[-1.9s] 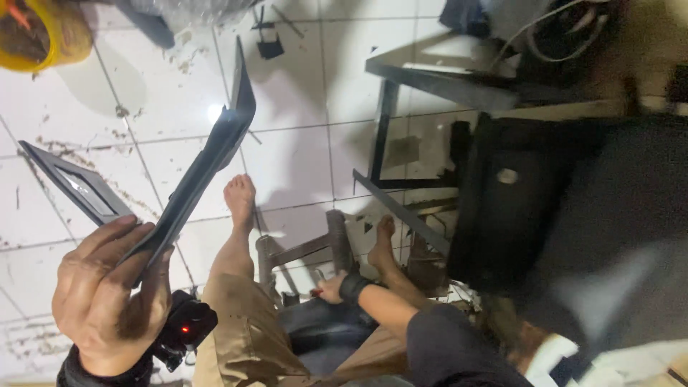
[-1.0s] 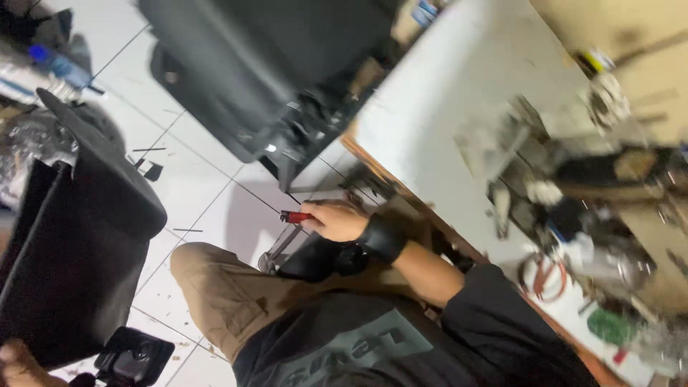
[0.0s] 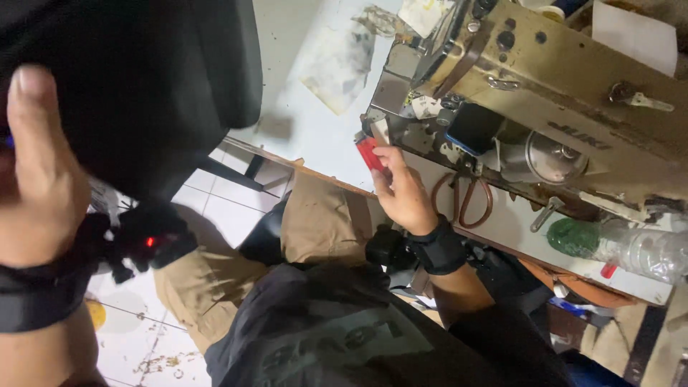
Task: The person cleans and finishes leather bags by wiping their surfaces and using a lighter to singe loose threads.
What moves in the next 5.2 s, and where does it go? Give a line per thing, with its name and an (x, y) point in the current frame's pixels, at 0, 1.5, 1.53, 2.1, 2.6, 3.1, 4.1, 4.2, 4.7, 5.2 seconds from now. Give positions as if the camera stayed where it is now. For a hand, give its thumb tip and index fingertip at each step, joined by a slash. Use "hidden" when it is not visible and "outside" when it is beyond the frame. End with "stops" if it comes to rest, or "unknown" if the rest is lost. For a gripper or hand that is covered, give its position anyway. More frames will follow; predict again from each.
black leather bag piece: (134, 86) (136, 70) (137, 70) (91, 1) (128, 42) (130, 45) (109, 30) (115, 32) (124, 38) (125, 35)
red lighter: (370, 154) (293, 143) stops
small brown sanding stick: (380, 133) (229, 50) (222, 45) (130, 51) (130, 108) (118, 135) (95, 64) (83, 131) (90, 117) (89, 111)
left hand: (53, 101)/(71, 100) (117, 134)/(94, 107) (114, 135)/(91, 108) (105, 105)/(71, 71) (138, 141)/(125, 107) (129, 136)/(108, 102) (108, 122)/(92, 89) (105, 122)/(92, 90) (106, 124)/(91, 87) (107, 127)/(95, 92)
right hand: (374, 172)/(379, 149) (241, 89)/(220, 48) (234, 85)/(210, 42) (156, 87)/(117, 44) (162, 130)/(109, 103) (157, 129)/(93, 110) (128, 110)/(65, 93) (123, 119)/(61, 107) (144, 109)/(68, 91) (133, 104)/(69, 84)

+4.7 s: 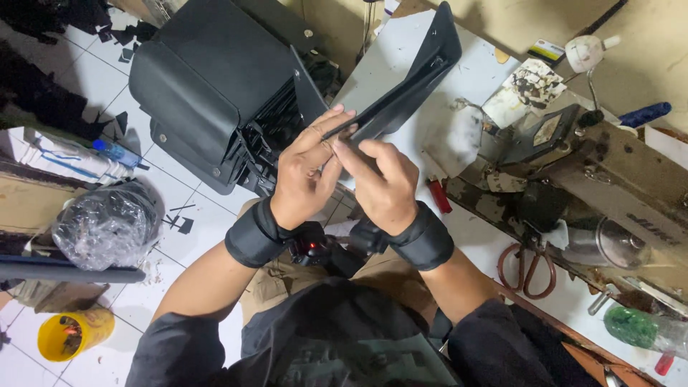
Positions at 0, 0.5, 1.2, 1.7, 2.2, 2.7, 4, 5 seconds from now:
black leather bag piece: (389, 105) (392, 104) (401, 112) (405, 120) (405, 119) (404, 120) (393, 112) (388, 117)
small brown sanding stick: (344, 145) (348, 141) (406, 114) (453, 97) (457, 94) (440, 102) (426, 91) (414, 94)
left hand: (343, 152)/(353, 128) (344, 153)/(356, 131) (349, 160)/(365, 137) (346, 162)/(363, 143) (344, 159)/(365, 137) (345, 158)/(365, 138) (346, 153)/(361, 130) (347, 149)/(354, 134)
right hand: (371, 148)/(353, 128) (369, 143)/(356, 125) (422, 129)/(406, 112) (452, 119)/(437, 105) (457, 115)/(442, 97) (459, 115)/(444, 95) (420, 125)/(402, 99) (404, 124)/(392, 99)

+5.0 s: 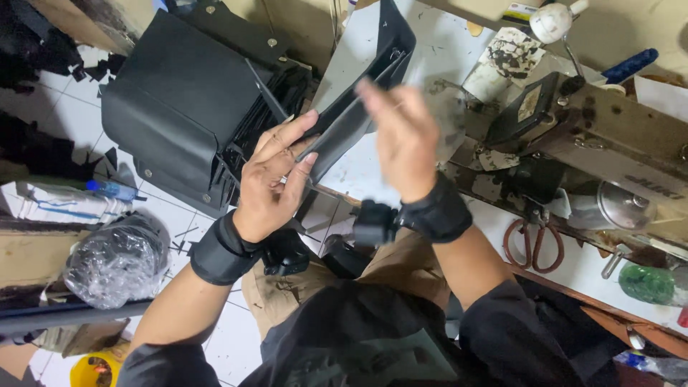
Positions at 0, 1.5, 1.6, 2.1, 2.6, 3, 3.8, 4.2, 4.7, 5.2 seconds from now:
black leather bag piece: (346, 116) (322, 98) (327, 92) (339, 93) (349, 96) (357, 112) (367, 100) (363, 110) stops
small brown sanding stick: (367, 87) (302, 144) (328, 112) (321, 117) (314, 139) (416, 56) (401, 70) (391, 81) (394, 78) (420, 26)
left hand: (311, 158)/(314, 141) (304, 159)/(308, 138) (304, 160)/(309, 135) (306, 154)/(310, 138) (309, 155)/(311, 146) (317, 151)/(315, 142) (325, 146)/(352, 104) (329, 150)/(357, 98) (334, 157)/(352, 102) (316, 147)/(344, 102)
right hand: (365, 120)/(344, 98) (331, 148)/(301, 135) (343, 133)/(312, 118) (324, 142)/(300, 128) (320, 148)/(298, 133) (419, 76)/(416, 55) (406, 93)/(391, 72) (396, 103)/(382, 76) (395, 101)/(383, 78) (423, 50)/(415, 18)

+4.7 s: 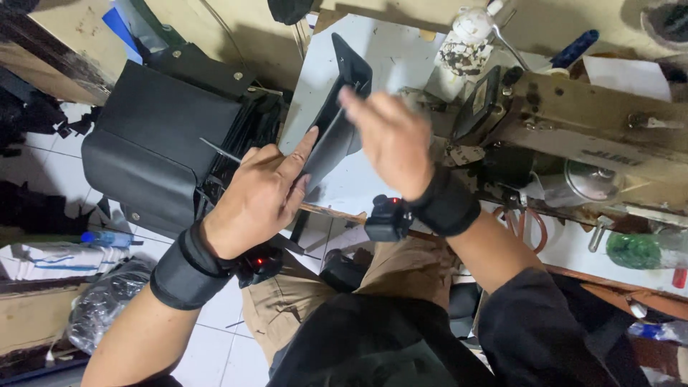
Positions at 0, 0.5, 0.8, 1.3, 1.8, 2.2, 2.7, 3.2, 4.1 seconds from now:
black leather bag piece: (328, 138) (324, 138) (286, 145) (256, 150) (255, 148) (249, 158) (256, 157) (257, 161) (261, 156)
small brown sanding stick: (349, 97) (361, 46) (343, 36) (316, 75) (293, 153) (244, 132) (294, 149) (291, 151) (288, 141)
left hand: (305, 183)/(311, 127) (285, 176)/(302, 129) (242, 163)/(266, 128) (194, 140)/(212, 108) (268, 160)/(219, 125) (255, 165)/(232, 129) (255, 170)/(242, 139) (256, 170)/(245, 137) (251, 165)/(243, 129)
right hand: (355, 118)/(338, 99) (369, 67)/(355, 39) (353, 51)/(331, 27) (335, 94)/(304, 73) (310, 167)/(281, 155) (278, 132)/(232, 150) (317, 152)/(274, 164) (323, 156)/(277, 160) (308, 162)/(279, 142)

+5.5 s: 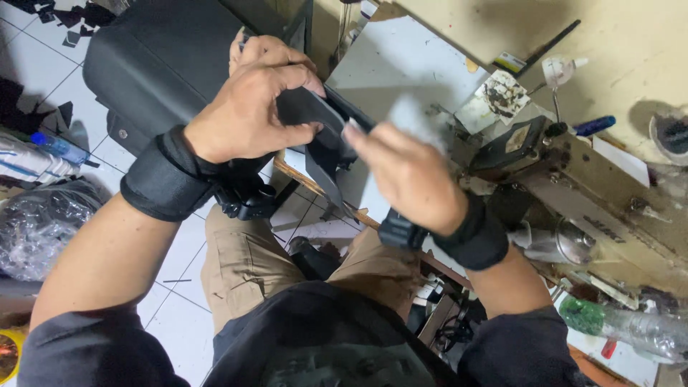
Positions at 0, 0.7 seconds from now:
black leather bag piece: (320, 124) (325, 150)
small brown sanding stick: (357, 129) (393, 115)
left hand: (312, 133)/(318, 97) (279, 107)/(293, 103)
right hand: (377, 155)/(357, 130) (382, 121)/(382, 92)

